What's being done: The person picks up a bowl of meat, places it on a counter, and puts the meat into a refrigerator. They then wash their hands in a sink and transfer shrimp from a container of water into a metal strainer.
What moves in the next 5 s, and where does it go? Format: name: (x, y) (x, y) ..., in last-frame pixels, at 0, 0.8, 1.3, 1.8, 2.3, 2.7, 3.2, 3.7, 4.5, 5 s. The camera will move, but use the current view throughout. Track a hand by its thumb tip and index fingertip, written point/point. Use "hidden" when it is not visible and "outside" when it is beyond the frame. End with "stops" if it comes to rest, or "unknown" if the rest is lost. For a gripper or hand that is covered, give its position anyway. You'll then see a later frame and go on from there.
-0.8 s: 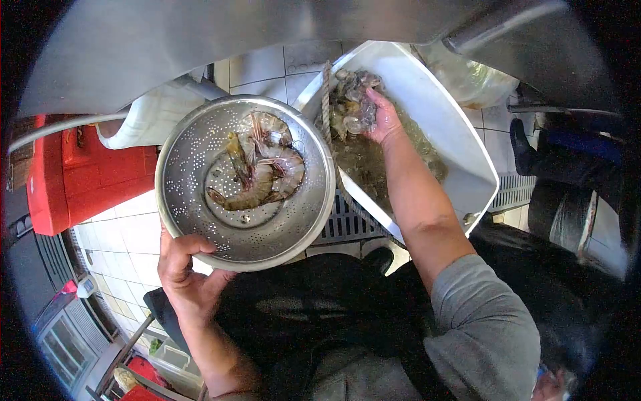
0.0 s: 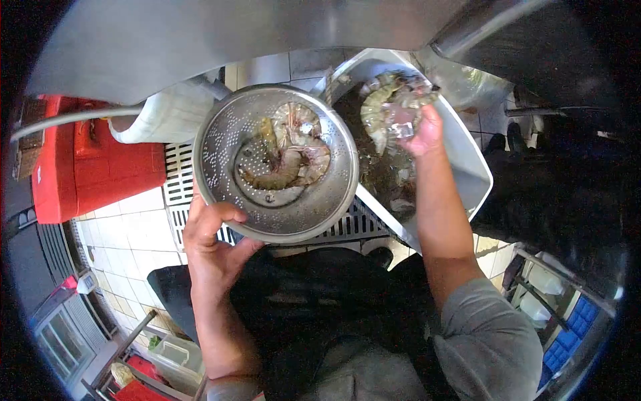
round metal strainer: (276, 164) (319, 144) (321, 141) (317, 145) (301, 144) (297, 143) (287, 144) (283, 144) stops
handful of raw shrimp and ice: (393, 108) (322, 131) (320, 127) (316, 133) (302, 127) (300, 124) (287, 126) (285, 126) (279, 129) (280, 129)
round chunk of ice: (403, 120) (352, 140) (346, 145) (421, 144) hidden hidden hidden hidden hidden hidden
left hand: (264, 234)/(241, 217) (296, 208)/(280, 191) (298, 204)/(284, 189) (289, 210)/(274, 194) (276, 212)/(258, 200) (277, 214)/(255, 203) (275, 210)/(248, 197) (273, 208)/(244, 193) (269, 215)/(243, 197) (270, 214)/(246, 194)
right hand: (421, 98)/(397, 90) (429, 130)/(425, 121) (356, 148)/(342, 129) (423, 132)/(420, 126) (374, 170)/(381, 165) (382, 150)/(383, 151) (370, 140)/(374, 140) (375, 148)/(379, 145) (357, 129)/(355, 127) (350, 107)/(342, 115)

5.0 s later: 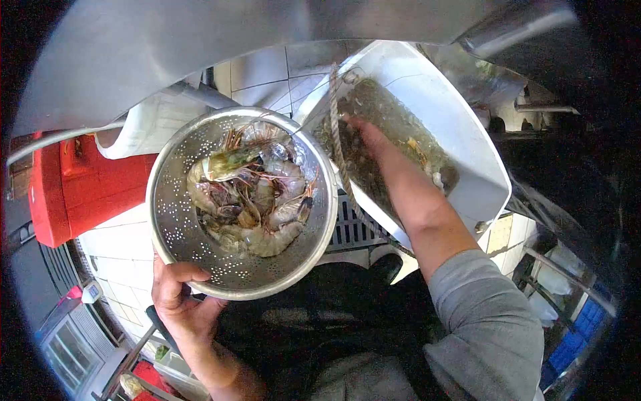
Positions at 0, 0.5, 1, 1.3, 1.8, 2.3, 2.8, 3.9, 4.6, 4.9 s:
round metal strainer: (242, 203) (244, 202) (242, 204) (241, 203) (243, 203) (241, 203) (237, 205) (230, 216) (233, 217) (245, 221)
blue and white cooler with rope handle: (403, 145) (403, 145) (403, 145) (403, 145) (403, 145) (403, 145) (403, 145) (409, 157) (402, 132) (391, 102)
handful of raw shrimp and ice: (238, 178) (243, 177) (242, 178) (240, 178) (243, 178) (240, 177) (234, 184) (233, 197) (237, 193) (254, 201)
single raw shrimp: hidden hidden (372, 132) (377, 134) (379, 129) (396, 112) (241, 179) (230, 193) (236, 191) (252, 197)
left hand: (236, 289)/(203, 275) (234, 287)/(203, 275) (235, 291)/(202, 276) (233, 287)/(201, 274) (231, 284)/(202, 270) (230, 281)/(200, 268) (231, 283)/(203, 276) (222, 293)/(198, 292) (218, 298)/(188, 289) (214, 300)/(186, 287)
right hand: (343, 116)/(335, 123) (356, 103)/(340, 107) (383, 114)/(374, 107) (393, 128)/(381, 106) (395, 125)/(389, 109) (422, 94)/(400, 81) (381, 137)/(364, 125) (366, 212)/(363, 193) (390, 207)/(386, 180) (384, 167)/(373, 143)

